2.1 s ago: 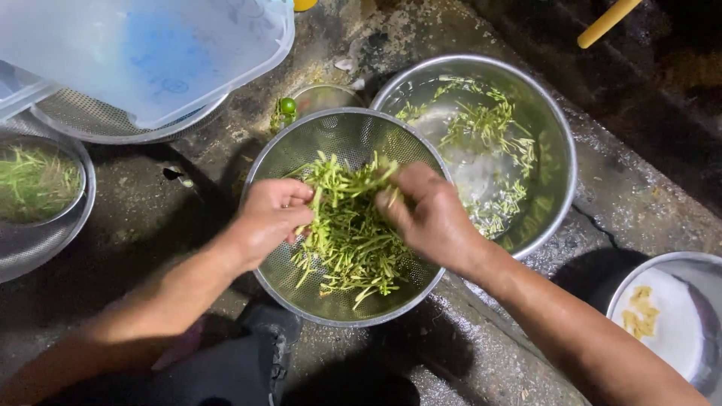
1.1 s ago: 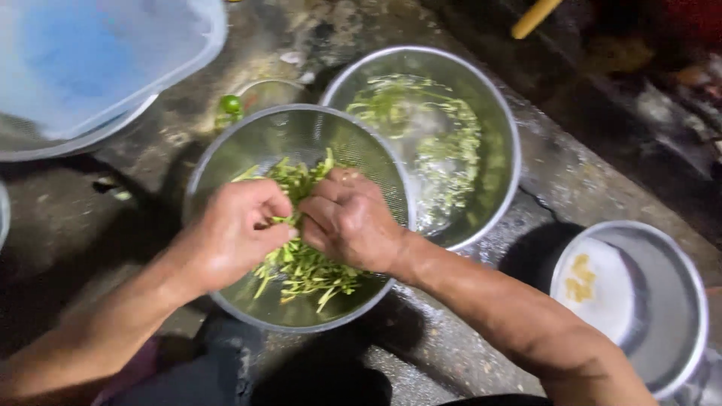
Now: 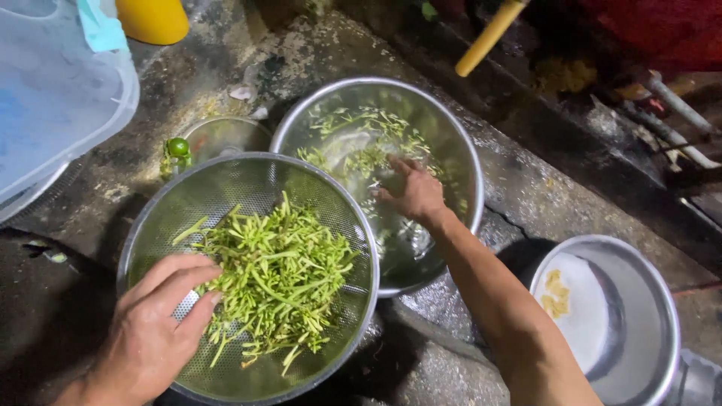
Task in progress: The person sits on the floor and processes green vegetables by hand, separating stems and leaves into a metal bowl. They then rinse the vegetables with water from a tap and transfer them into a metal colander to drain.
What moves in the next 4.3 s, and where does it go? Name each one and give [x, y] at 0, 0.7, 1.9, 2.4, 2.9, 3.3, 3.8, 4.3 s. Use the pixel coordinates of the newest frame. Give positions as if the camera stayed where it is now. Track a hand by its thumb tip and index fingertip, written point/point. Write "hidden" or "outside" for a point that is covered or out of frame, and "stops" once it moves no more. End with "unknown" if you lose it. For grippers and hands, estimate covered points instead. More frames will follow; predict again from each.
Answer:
perforated metal colander: [248, 277] [251, 278] [194, 285] [193, 284] [194, 285] [191, 284] [199, 285] [200, 285]
pile of green vegetable stems: [273, 276] [271, 281] [225, 286] [224, 285] [226, 284] [218, 284] [226, 285] [228, 287]
handful of green vegetable stems: [367, 152] [293, 125] [363, 262] [344, 270] [348, 235] [226, 243] hidden hidden
left hand: [216, 292]/[219, 271] [151, 306]/[153, 305] [105, 334]/[110, 320] [103, 336]/[109, 320] [104, 335]/[112, 318] [100, 335]/[107, 309] [107, 337]/[117, 323] [103, 344]/[113, 340]
right hand: [376, 192]/[390, 156] [296, 153]/[309, 141] [360, 228]/[364, 211] [320, 259]/[321, 253] [340, 236]/[340, 232] [280, 217]/[272, 190] [358, 145]/[372, 124] [291, 167]/[314, 151]

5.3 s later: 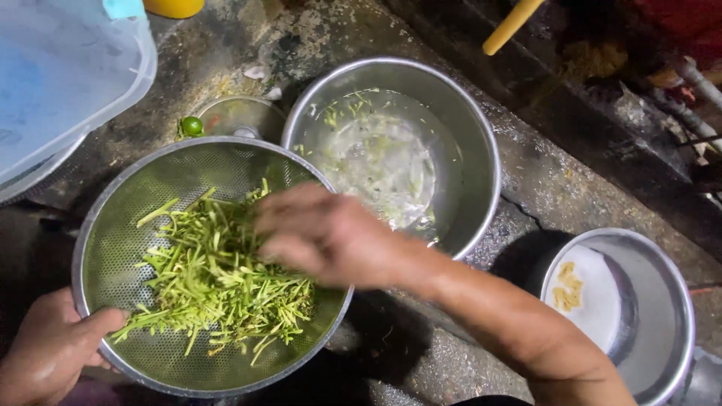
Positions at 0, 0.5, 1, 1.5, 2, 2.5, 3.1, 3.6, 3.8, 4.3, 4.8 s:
perforated metal colander: [213, 266] [215, 267] [214, 270] [211, 268] [213, 267] [221, 270] [220, 268] [213, 266] [218, 269] [229, 273] [220, 270]
pile of green vegetable stems: [229, 271] [238, 270] [238, 271] [227, 275] [237, 270] [244, 270] [241, 269] [222, 270] [240, 271] [247, 272] [242, 269]
left hand: [124, 315]/[132, 304] [124, 317]/[133, 309] [122, 321]/[136, 310] [118, 319]/[130, 311] [122, 318]/[134, 315] [122, 321]/[136, 320] [126, 318]/[141, 307] [122, 317]/[135, 310] [125, 320]/[138, 308] [122, 328]/[130, 335] [125, 320]/[145, 311]
right hand: [267, 246]/[259, 236] [395, 199]/[394, 192] [327, 225]/[322, 221] [274, 208]/[252, 189] [412, 112]/[422, 99] [347, 141]/[351, 158] [356, 214]/[345, 215] [242, 272]/[227, 250] [360, 124]/[353, 128] [331, 96]/[333, 114] [306, 206]/[301, 191]

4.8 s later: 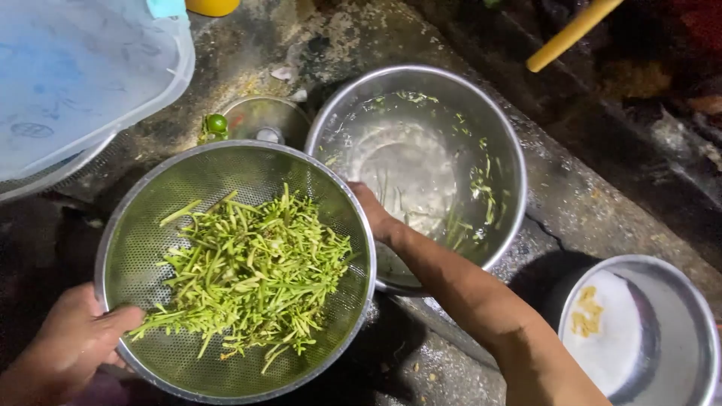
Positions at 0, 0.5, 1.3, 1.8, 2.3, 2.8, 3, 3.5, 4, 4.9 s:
left hand: [140, 316]/[159, 308] [140, 313]/[153, 305] [135, 314]/[151, 310] [139, 309]/[152, 306] [142, 310]/[155, 302] [145, 312]/[159, 306] [141, 311]/[154, 302] [141, 310]/[153, 302] [138, 313]/[153, 308] [137, 320]/[132, 332]
right hand: [324, 213]/[320, 197] [366, 160]/[359, 173] [418, 176]/[417, 168] [352, 215]/[346, 218] [357, 242]/[356, 246] [386, 219]/[384, 229] [347, 207]/[341, 218] [404, 232]/[414, 218] [394, 209]/[408, 222] [381, 157]/[381, 160]

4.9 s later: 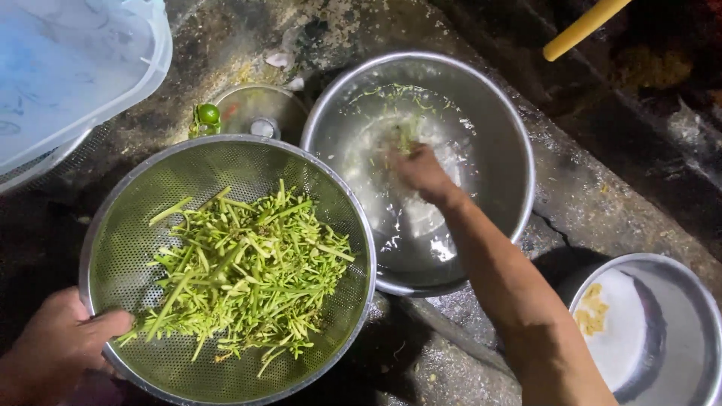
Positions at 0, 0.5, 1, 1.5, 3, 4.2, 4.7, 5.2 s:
pile of green vegetable stems: [250, 271] [247, 268] [250, 263] [252, 267] [235, 265] [250, 268] [252, 269] [257, 269]
left hand: [126, 324]/[120, 337] [125, 316]/[139, 321] [131, 314]/[151, 305] [133, 317]/[151, 304] [128, 313]/[132, 307] [131, 318]/[142, 322] [133, 318]/[152, 313] [133, 319]/[154, 318]
right hand: [380, 153]/[380, 155] [336, 219]/[334, 206] [355, 230]/[349, 221] [374, 166]/[368, 165] [320, 264]/[312, 260] [388, 139]/[380, 157] [392, 143]/[383, 132] [372, 124]/[364, 130]

